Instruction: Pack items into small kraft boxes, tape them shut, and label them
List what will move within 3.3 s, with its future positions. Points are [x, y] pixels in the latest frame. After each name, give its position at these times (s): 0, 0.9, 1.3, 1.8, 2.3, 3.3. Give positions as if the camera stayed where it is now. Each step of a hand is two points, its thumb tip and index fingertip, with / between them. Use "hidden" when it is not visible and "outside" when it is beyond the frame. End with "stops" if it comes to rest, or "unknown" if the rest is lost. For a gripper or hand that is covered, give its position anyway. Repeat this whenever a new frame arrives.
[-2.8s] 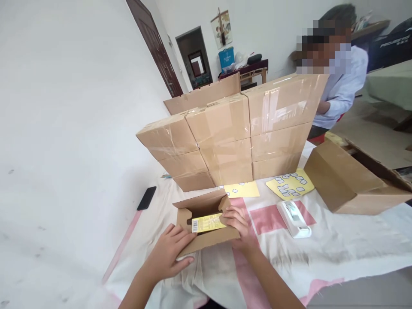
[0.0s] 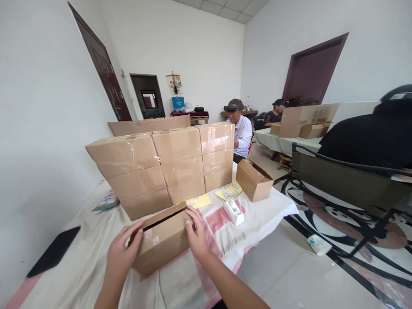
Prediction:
left hand: [142, 229]/[141, 220] [164, 249]/[165, 234] [163, 245]/[162, 230] [164, 245]/[160, 229] stops
right hand: [189, 222]/[186, 212] [189, 224]/[183, 221] stops

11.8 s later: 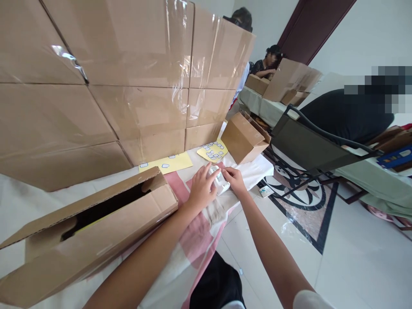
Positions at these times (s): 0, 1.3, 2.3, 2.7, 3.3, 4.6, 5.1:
right hand: [222, 170]/[221, 176] [217, 184]/[219, 174] [220, 183]/[220, 178] [221, 183]/[220, 180] [221, 183]/[220, 180] [222, 183]/[221, 181] [224, 172]/[225, 174]

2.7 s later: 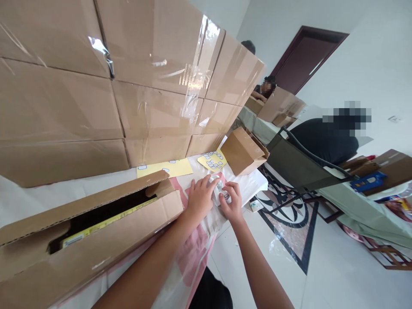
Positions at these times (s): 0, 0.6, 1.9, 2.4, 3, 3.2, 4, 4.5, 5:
strip of clear tape: hidden hidden hidden [224, 188] [225, 187] [226, 190] [231, 200] [230, 204] [228, 204]
left hand: [209, 192]/[219, 179] [210, 190]/[219, 178] [211, 190]/[220, 177] [207, 192]/[219, 178] [215, 198]/[216, 177] [223, 202]/[219, 178] stops
right hand: [222, 194]/[221, 191] [222, 194]/[221, 191] [223, 194]/[222, 191] [226, 182]/[226, 185] [226, 183]/[228, 179] [227, 186]/[230, 182] [236, 197]/[240, 194] [235, 204]/[240, 202] [232, 207]/[237, 205]

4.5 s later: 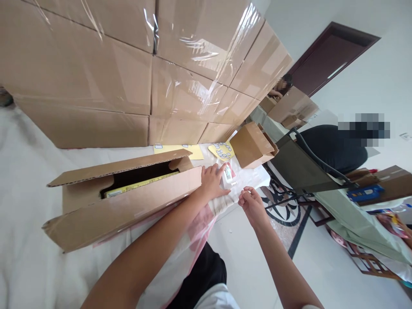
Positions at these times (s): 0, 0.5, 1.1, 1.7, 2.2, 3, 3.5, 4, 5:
right hand: [241, 191]/[245, 190] [238, 193]/[242, 193] [239, 187]/[240, 187] [233, 183]/[238, 184] [232, 183]/[235, 187] [232, 183]/[236, 187] [232, 183]/[237, 187] [233, 181]/[235, 188] [230, 181]/[233, 192]

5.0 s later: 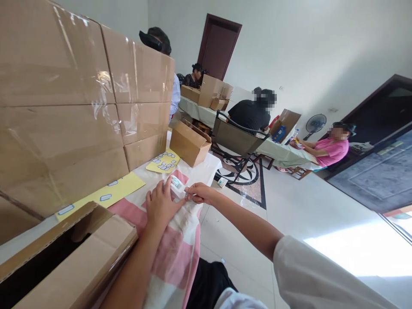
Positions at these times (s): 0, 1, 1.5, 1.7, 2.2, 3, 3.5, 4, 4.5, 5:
left hand: [183, 196]/[170, 178] [184, 196]/[169, 177] [183, 197]/[169, 177] [183, 198]/[169, 177] [183, 197]/[173, 178] [182, 187]/[174, 179] [172, 177]/[170, 180] [170, 173]/[168, 178] [169, 177]/[170, 181] [170, 177]/[169, 181]
right hand: [182, 188]/[189, 195] [182, 187]/[194, 193] [184, 189]/[194, 191] [184, 190]/[193, 190] [190, 193]/[196, 193] [192, 193]/[196, 192] [190, 193]/[196, 192] [192, 192]/[197, 190] [193, 193]/[198, 191] [189, 197]/[194, 192]

